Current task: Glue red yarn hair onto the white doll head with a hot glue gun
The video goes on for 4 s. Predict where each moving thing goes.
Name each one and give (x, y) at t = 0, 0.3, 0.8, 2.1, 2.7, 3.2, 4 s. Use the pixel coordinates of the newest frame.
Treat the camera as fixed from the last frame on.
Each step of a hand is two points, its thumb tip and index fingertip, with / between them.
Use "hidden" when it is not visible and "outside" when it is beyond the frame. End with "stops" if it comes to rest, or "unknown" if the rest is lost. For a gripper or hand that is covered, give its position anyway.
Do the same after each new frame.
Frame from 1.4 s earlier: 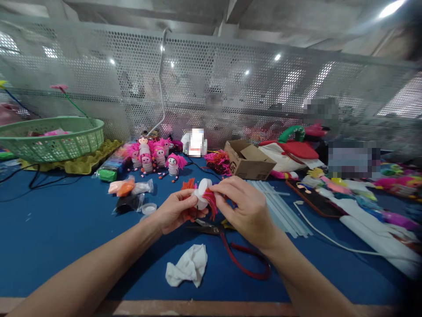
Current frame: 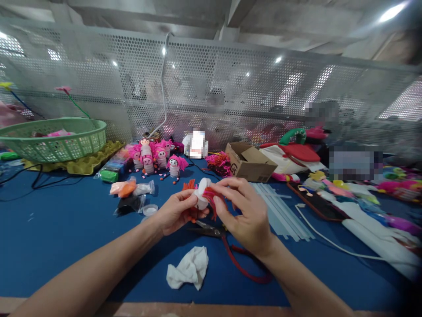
right hand: (218, 199)/(210, 188) (217, 199)/(212, 191) (216, 199)/(212, 193) (212, 196)/(215, 184) (214, 193)/(214, 183) (225, 186)/(221, 188) (214, 196)/(214, 191)

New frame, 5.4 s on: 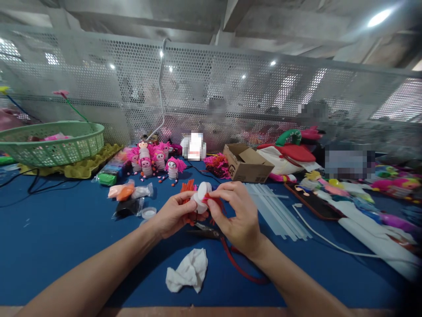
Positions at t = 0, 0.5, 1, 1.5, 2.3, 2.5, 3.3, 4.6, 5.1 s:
left hand: (197, 204)/(204, 198) (197, 202)/(204, 197) (197, 203)/(204, 197) (196, 202)/(203, 196) (196, 202)/(203, 197) (196, 202)/(203, 197) (197, 201)/(203, 196) (194, 194)/(202, 196) (198, 199)/(204, 201)
right hand: (213, 201)/(209, 198) (213, 201)/(210, 196) (211, 201)/(208, 197) (213, 200)/(211, 196) (212, 200)/(208, 195) (211, 199)/(207, 196) (212, 200)/(209, 197) (212, 194)/(214, 181) (209, 193)/(210, 182)

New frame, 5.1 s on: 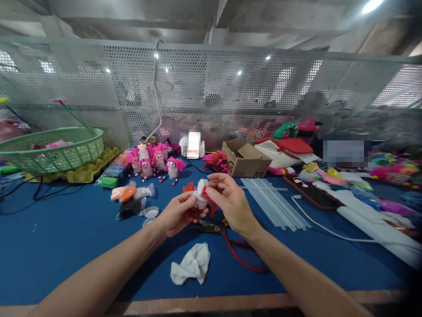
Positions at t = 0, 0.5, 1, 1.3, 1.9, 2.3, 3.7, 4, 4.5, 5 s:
white doll with red yarn hair: (202, 196) (202, 197) (198, 191) (192, 187) (206, 210) (208, 209) (195, 192) stops
left hand: (197, 196)/(204, 198) (197, 197)/(204, 197) (193, 191)/(199, 193) (187, 183)/(194, 188) (202, 220)/(206, 203) (204, 221)/(208, 204) (189, 192)/(195, 190) (190, 193)/(197, 193) (192, 196)/(198, 194) (192, 196)/(199, 194)
right hand: (207, 189)/(208, 179) (208, 186)/(209, 180) (207, 190)/(209, 178) (220, 174)/(216, 175) (200, 180)/(201, 185) (198, 182)/(198, 188) (216, 174)/(213, 171) (212, 182)/(208, 182) (208, 186)/(203, 187) (209, 187)/(204, 189)

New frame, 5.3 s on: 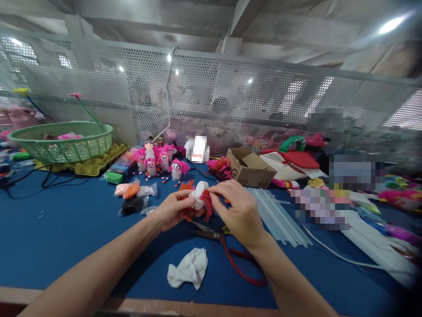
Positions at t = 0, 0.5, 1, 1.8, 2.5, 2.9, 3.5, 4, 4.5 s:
right hand: (213, 193)/(208, 194) (213, 193)/(205, 191) (212, 194)/(204, 187) (213, 194)/(203, 188) (212, 195)/(202, 187) (211, 196)/(201, 188) (213, 189)/(212, 183) (210, 191)/(210, 192) (209, 191)/(210, 194)

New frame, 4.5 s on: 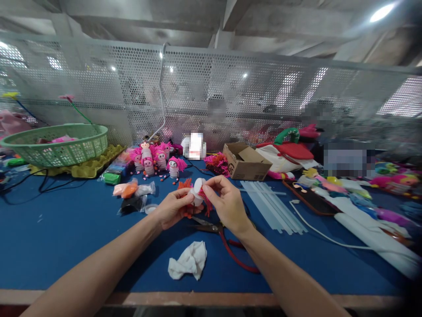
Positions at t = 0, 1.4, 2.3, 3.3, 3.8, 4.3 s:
white doll with red yarn hair: (198, 195) (197, 193) (199, 195) (200, 193) (201, 186) (201, 191)
left hand: (196, 195)/(200, 193) (193, 192)/(198, 191) (196, 195)/(201, 194) (196, 194)/(200, 192) (198, 187)/(202, 187) (197, 191)/(201, 192)
right hand: (205, 186)/(206, 189) (209, 183)/(205, 172) (206, 182)/(204, 175) (204, 182)/(205, 175) (214, 171)/(207, 172) (204, 177)/(203, 184)

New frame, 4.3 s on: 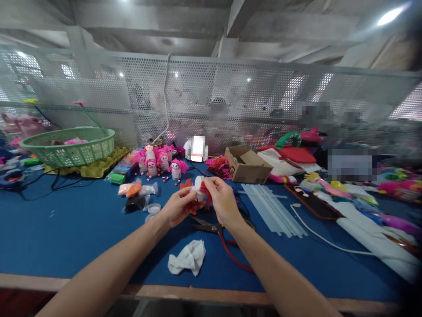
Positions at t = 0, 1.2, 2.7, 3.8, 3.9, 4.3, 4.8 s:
white doll with red yarn hair: (201, 191) (200, 191) (200, 198) (201, 193) (201, 193) (201, 194) (194, 186)
left hand: (198, 191)/(202, 192) (195, 190)/(202, 194) (193, 197)/(206, 197) (199, 199)/(201, 190) (199, 199)/(202, 191) (199, 196)/(203, 194) (194, 189)/(198, 189)
right hand: (205, 178)/(203, 185) (214, 175)/(203, 180) (211, 187)/(210, 186) (208, 188)/(206, 177) (207, 188)/(206, 177) (208, 183)/(207, 174) (219, 175)/(217, 169)

